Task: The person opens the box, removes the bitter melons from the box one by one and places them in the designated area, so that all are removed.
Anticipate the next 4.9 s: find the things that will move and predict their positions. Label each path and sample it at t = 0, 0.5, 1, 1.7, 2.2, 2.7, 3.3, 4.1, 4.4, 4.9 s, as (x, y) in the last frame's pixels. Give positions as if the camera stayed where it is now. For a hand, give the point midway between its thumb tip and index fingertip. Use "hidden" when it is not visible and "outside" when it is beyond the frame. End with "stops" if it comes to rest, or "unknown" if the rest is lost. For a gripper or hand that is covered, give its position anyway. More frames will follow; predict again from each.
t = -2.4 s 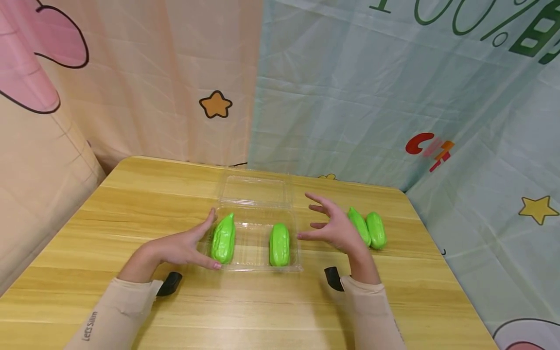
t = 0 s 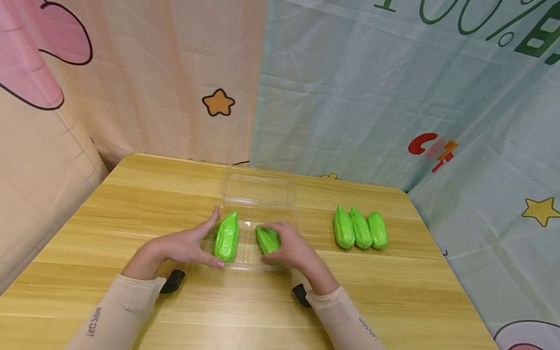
green bitter melon: (269, 241) (265, 242) (266, 238) (289, 224) (312, 217) (322, 222) (324, 227) (323, 230) (323, 231) (329, 232)
right hand: (258, 245) (255, 243) (256, 238) (282, 221) (305, 214) (315, 217) (318, 223) (317, 228) (317, 227) (315, 208)

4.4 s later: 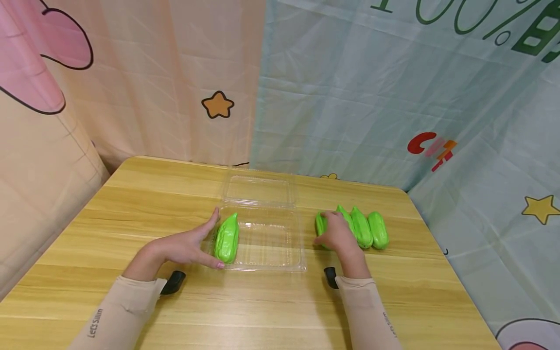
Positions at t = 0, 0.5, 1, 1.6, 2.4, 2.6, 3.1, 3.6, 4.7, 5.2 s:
right hand: (317, 228) (314, 209) (305, 204) (279, 218) (258, 234) (255, 237) (246, 240) (234, 242) (224, 243) (227, 244)

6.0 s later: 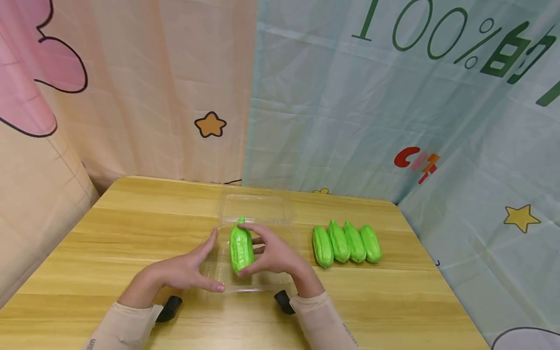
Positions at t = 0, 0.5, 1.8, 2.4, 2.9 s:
green bitter melon: (242, 248) (266, 236) (304, 244) stops
clear plastic clamshell box: (256, 253) (246, 250) hidden (241, 250) (241, 250)
right hand: (235, 250) (262, 237) (298, 243) (299, 244) (301, 218)

